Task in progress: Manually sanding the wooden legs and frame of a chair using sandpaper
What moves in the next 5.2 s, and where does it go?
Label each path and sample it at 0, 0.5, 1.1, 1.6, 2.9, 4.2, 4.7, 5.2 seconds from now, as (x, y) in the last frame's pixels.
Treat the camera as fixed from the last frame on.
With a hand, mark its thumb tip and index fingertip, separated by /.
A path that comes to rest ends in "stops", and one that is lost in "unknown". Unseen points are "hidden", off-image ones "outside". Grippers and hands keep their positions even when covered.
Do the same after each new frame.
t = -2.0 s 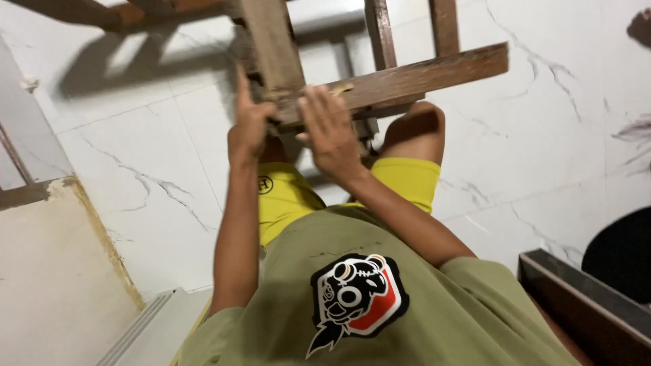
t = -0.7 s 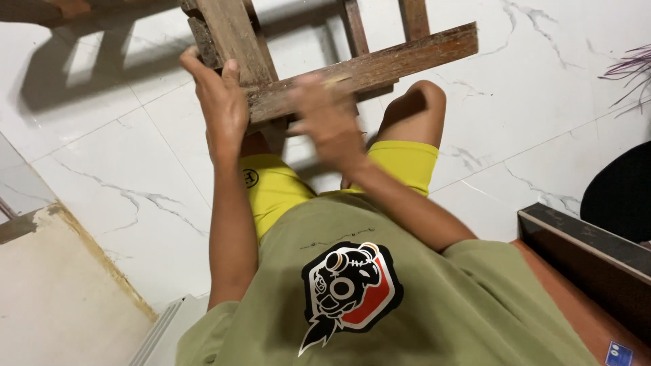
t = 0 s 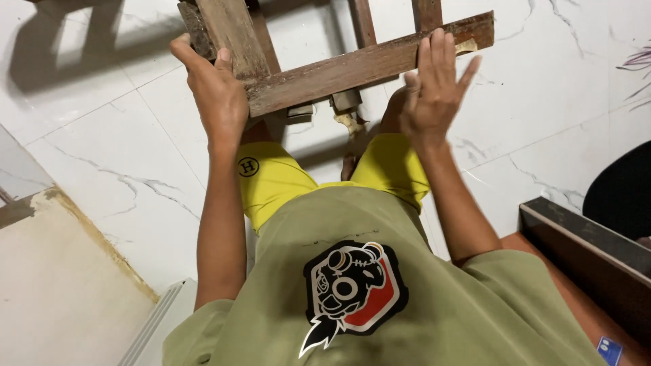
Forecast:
small yellowish piece of sandpaper: (461, 48) (498, 40) (511, 28) (471, 41) (446, 35) (392, 46) (398, 46) hidden
right hand: (411, 73)/(426, 36) (453, 49)/(470, 19) (457, 38)/(477, 8) (428, 57)/(438, 22) (412, 70)/(419, 42) (389, 94)/(377, 83) (383, 59)/(395, 58) (419, 53)/(418, 41)

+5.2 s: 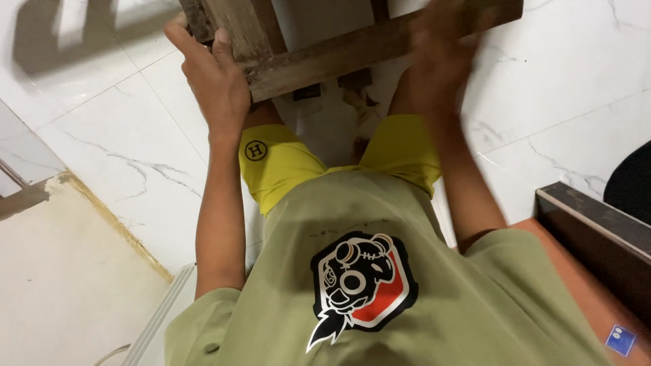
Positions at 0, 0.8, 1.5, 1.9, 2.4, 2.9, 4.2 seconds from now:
small yellowish piece of sandpaper: hidden hidden hidden (434, 57) (398, 48) (15, 15) hidden
right hand: (435, 32)/(434, 18) (480, 30)/(523, 12) (460, 42)/(511, 8) (512, 7)/(497, 24) (456, 30)/(468, 7) (448, 13)/outside (428, 45)/(411, 31)

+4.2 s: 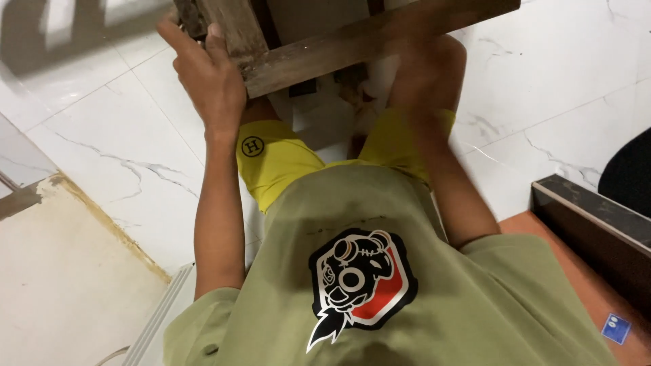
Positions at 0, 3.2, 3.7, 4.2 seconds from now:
left hand: (206, 28)/(191, 19) (199, 29)/(175, 8) (208, 33)/(206, 29) (200, 31)/(196, 23)
right hand: (425, 39)/(407, 25) (348, 86)/(328, 62) (266, 109)/(249, 94) (268, 107)/(234, 94)

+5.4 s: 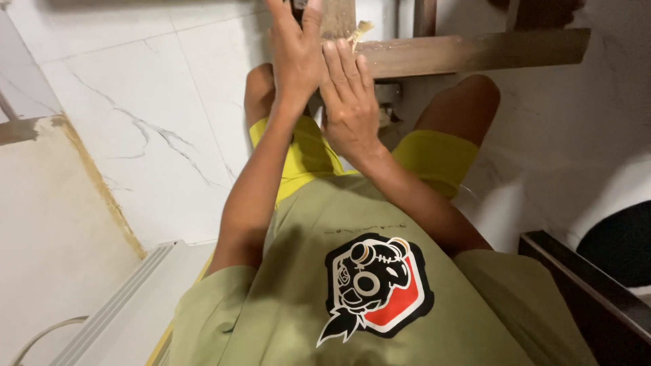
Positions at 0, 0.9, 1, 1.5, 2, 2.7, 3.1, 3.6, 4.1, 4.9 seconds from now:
small yellowish piece of sandpaper: (358, 35) (345, 42) (375, 38) (419, 34) (355, 38) (499, 41) (416, 39) (442, 37) (436, 42) (529, 55)
right hand: (344, 86)/(323, 55) (336, 96)/(315, 68) (366, 90)/(338, 66) (394, 82)/(378, 43) (351, 105)/(336, 66) (466, 98)/(461, 48) (406, 96)/(397, 59) (430, 89)/(424, 42) (424, 99)/(410, 47) (494, 100)/(509, 54)

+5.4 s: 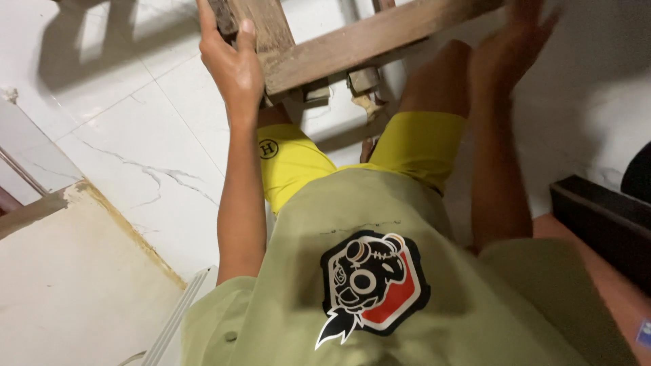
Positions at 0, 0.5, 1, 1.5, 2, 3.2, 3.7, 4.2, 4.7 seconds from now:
small yellowish piece of sandpaper: hidden hidden hidden hidden (260, 62) (220, 6) outside hidden hidden
left hand: (246, 24)/outside (248, 22)/outside (246, 21)/outside (238, 23)/outside (189, 33)/(179, 3) (203, 69)/(192, 43) (204, 64)/(190, 43) (193, 55)/(175, 29) (193, 54)/(170, 30)
right hand: (501, 22)/outside (482, 36)/outside unknown

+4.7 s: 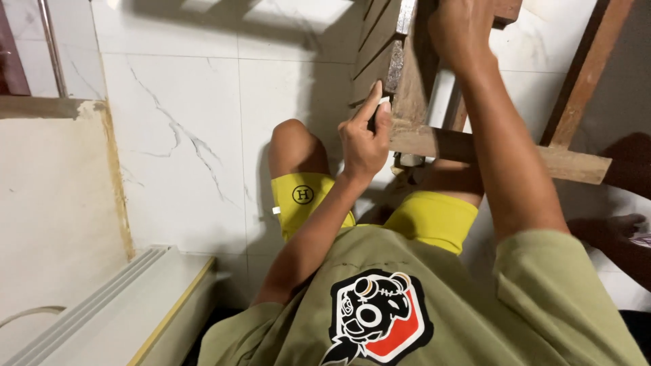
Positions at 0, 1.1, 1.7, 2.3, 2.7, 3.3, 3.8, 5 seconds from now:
small yellowish piece of sandpaper: hidden hidden (432, 115) (430, 113) (443, 103) (466, 8) outside outside
left hand: (384, 104)/(380, 79) (385, 111)/(378, 87) (378, 109)/(379, 86) (379, 108)/(382, 87) (381, 107)/(385, 87) (379, 101)/(384, 70) (383, 90)/(386, 60) (396, 101)/(386, 68)
right hand: (416, 98)/(369, 48) (460, 72)/(448, 39) (422, 153)/(397, 113) (414, 156)/(393, 129) (415, 138)/(402, 114) (433, 34)/(431, 12) (381, 41)/outside (419, 28)/outside

